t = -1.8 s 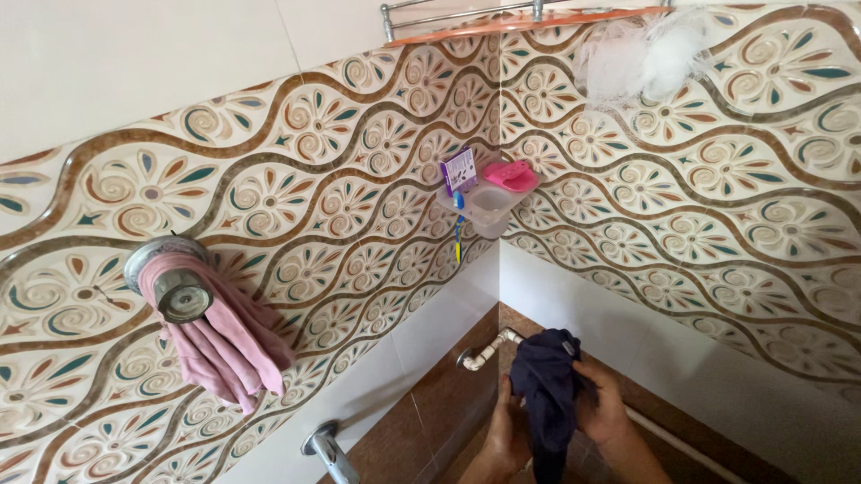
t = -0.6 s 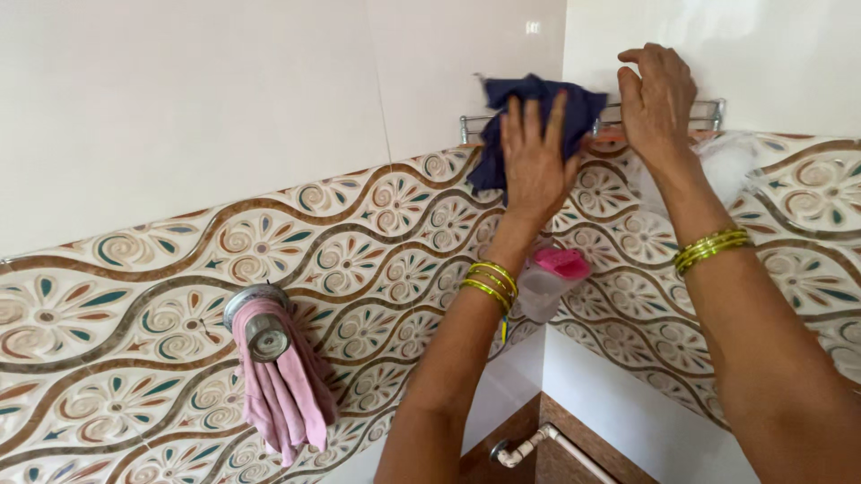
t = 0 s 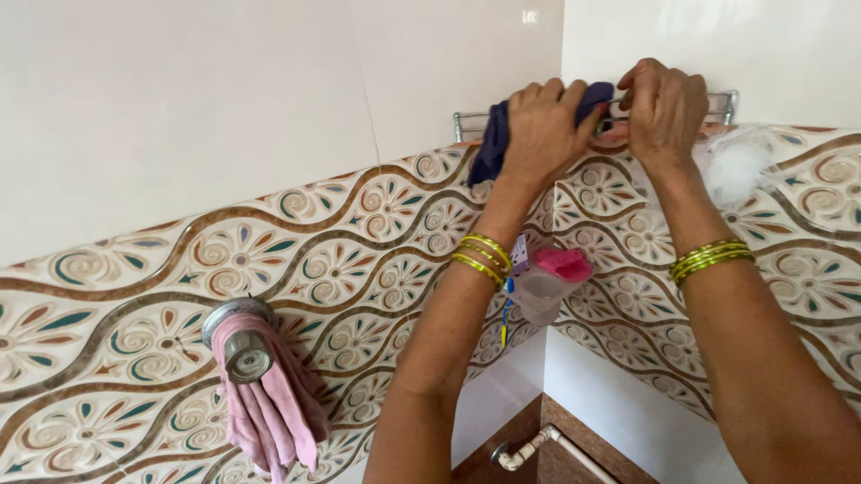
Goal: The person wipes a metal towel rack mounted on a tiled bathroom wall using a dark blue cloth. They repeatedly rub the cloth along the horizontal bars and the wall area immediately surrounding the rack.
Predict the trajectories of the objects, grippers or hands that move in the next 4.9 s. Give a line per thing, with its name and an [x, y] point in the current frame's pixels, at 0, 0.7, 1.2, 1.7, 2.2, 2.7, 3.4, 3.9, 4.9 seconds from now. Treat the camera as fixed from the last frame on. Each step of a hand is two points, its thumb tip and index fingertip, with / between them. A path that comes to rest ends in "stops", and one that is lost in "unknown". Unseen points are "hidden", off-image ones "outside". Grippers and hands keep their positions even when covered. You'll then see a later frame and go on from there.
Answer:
dark blue cloth: [531, 118] [535, 122] [491, 121] [514, 126] [540, 112] [455, 137] [500, 136] [563, 117] [568, 119]
left hand: [596, 109]/[578, 93] [600, 89]/[582, 91] [503, 101]/[497, 94] [548, 113]/[544, 96] [587, 134]/[607, 107] [473, 138]/[471, 109] [522, 146]/[520, 113] [614, 125]/[613, 83] [627, 99]/[618, 87]
right hand: [655, 62]/[625, 98] [677, 69]/[642, 83] [674, 71]/[645, 85] [672, 73]/[644, 85] [666, 79]/[640, 94] [666, 77]/[642, 93] [669, 82]/[642, 94] [667, 79]/[646, 91] [721, 74]/[686, 81]

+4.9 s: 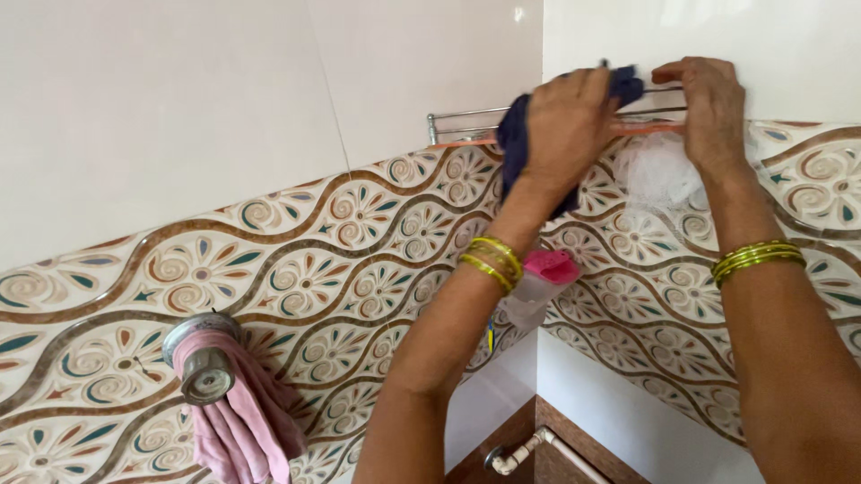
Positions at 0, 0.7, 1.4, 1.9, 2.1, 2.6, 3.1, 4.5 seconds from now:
dark blue cloth: [545, 124] [589, 116] [461, 141] [628, 120] [651, 123] [553, 120] [459, 138] [696, 107]
left hand: [604, 102]/[594, 90] [682, 118]/[678, 85] [468, 108]/[457, 99] [705, 76]/[703, 67] [720, 81]/[719, 65] [626, 131]/[628, 79] [457, 126]/[438, 104] [554, 139]/[520, 101]
right hand: [699, 74]/[665, 82] [784, 45]/[749, 28] [771, 55]/[735, 37] [773, 54]/[738, 36] [786, 52]/[747, 31] [778, 53]/[741, 34] [769, 61]/[732, 41] [707, 107]/[696, 74]

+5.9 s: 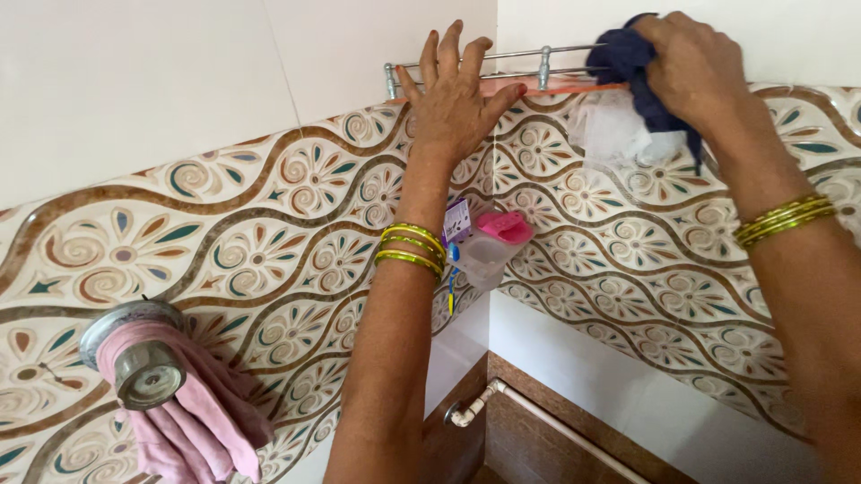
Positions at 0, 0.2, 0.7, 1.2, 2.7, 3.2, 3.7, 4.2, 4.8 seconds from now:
dark blue cloth: [643, 74] [659, 54] [611, 77] [612, 85] [661, 83] [600, 61] [550, 46] [453, 68] [425, 96]
left hand: [521, 90]/[481, 43] [525, 87]/[487, 42] [525, 92]/[486, 45] [519, 85]/[487, 46] [491, 102]/[454, 39] [454, 146]/[425, 53] [439, 141]/[406, 55] [423, 130]/[342, 64] [378, 96]/[336, 43]
right hand: [655, 56]/[636, 33] [668, 38]/[666, 19] [630, 83]/[626, 63] [623, 85]/[612, 66] [675, 66]/[669, 54] [626, 54]/[611, 38] [561, 43]/[554, 13] [397, 66]/[401, 65] [435, 108]/[421, 88]

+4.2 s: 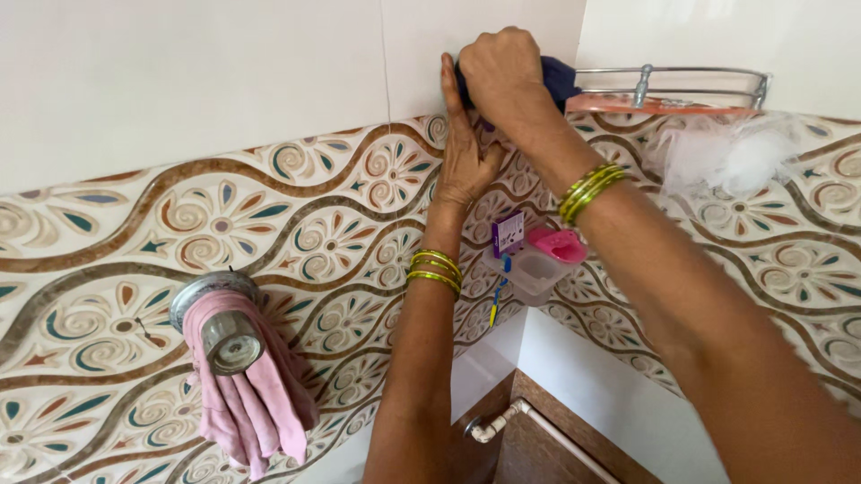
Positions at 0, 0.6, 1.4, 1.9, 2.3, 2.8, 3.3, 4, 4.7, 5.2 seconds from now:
dark blue cloth: [538, 81] [515, 105] [666, 102] [749, 110] [718, 109] [714, 107] [763, 77] [758, 85] [754, 88] [677, 104]
left hand: [504, 138]/[441, 66] [466, 101]/[432, 46] [472, 101]/[434, 54] [481, 99]/[438, 51] [494, 102]/[443, 52] [493, 100]/[444, 50] [495, 104]/[448, 53] [502, 113]/[456, 57] [498, 104]/[455, 51] [501, 105]/[459, 53]
right hand: [481, 73]/[485, 73] [523, 117]/[512, 96] [672, 103]/[675, 84] [781, 116]/[776, 98] [740, 106]/[738, 92] [747, 109]/[744, 96] [782, 60]/[781, 37] [760, 83]/[763, 72] [763, 85]/[773, 63] [652, 121]/[684, 98]

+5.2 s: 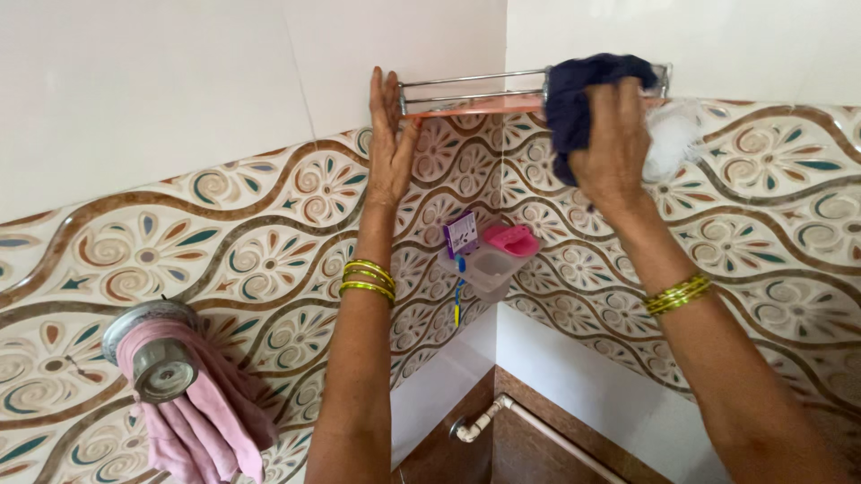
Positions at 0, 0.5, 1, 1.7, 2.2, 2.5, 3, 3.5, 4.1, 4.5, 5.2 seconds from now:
dark blue cloth: [585, 100] [640, 121] [535, 138] [548, 154] [438, 158] [587, 117] [457, 109] [548, 58] [525, 80] [559, 79] [583, 83]
left hand: [421, 114]/[376, 68] [426, 118]/[380, 67] [422, 120]/[378, 68] [418, 114]/[379, 68] [404, 113]/[370, 67] [410, 113]/[374, 68] [398, 113]/[367, 68] [407, 113]/[370, 69] [413, 111]/[375, 66] stops
right hand: [566, 117]/[590, 93] [646, 116]/[698, 91] [561, 97]/[550, 88] [566, 139]/[539, 119] [434, 122]/[424, 123] [606, 101]/[586, 87] [459, 114]/[440, 93] [544, 62]/[525, 32] [524, 85]/[503, 72] [575, 70]/[544, 62] [572, 74]/[571, 49]

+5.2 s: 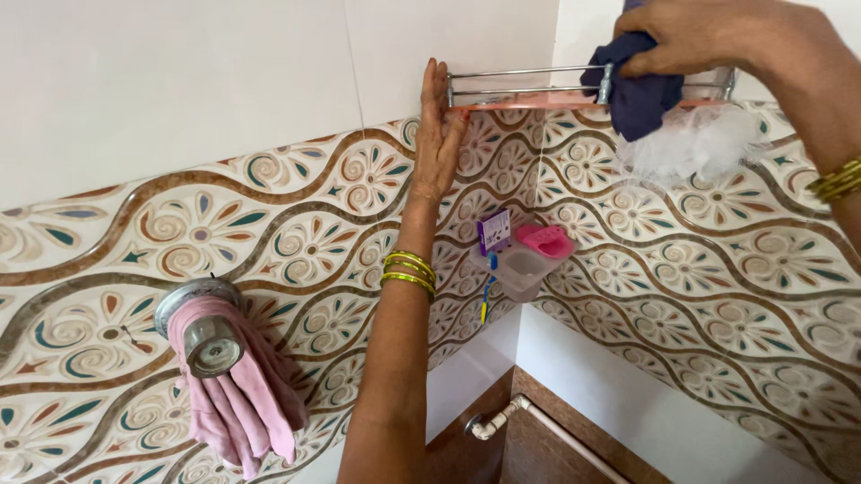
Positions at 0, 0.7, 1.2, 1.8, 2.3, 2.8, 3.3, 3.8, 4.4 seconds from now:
dark blue cloth: [638, 83] [705, 81] [493, 69] [614, 54] [570, 68] [752, 85] [656, 73] [667, 76] [661, 85]
right hand: [627, 74]/[627, 47] [722, 75]/[716, 60] [525, 93]/[494, 62] [602, 103]/[607, 95] [568, 119]/[556, 95] [733, 113]/[731, 79] [631, 126]/[620, 94] [657, 95]/[642, 42] [673, 76]/[644, 42]

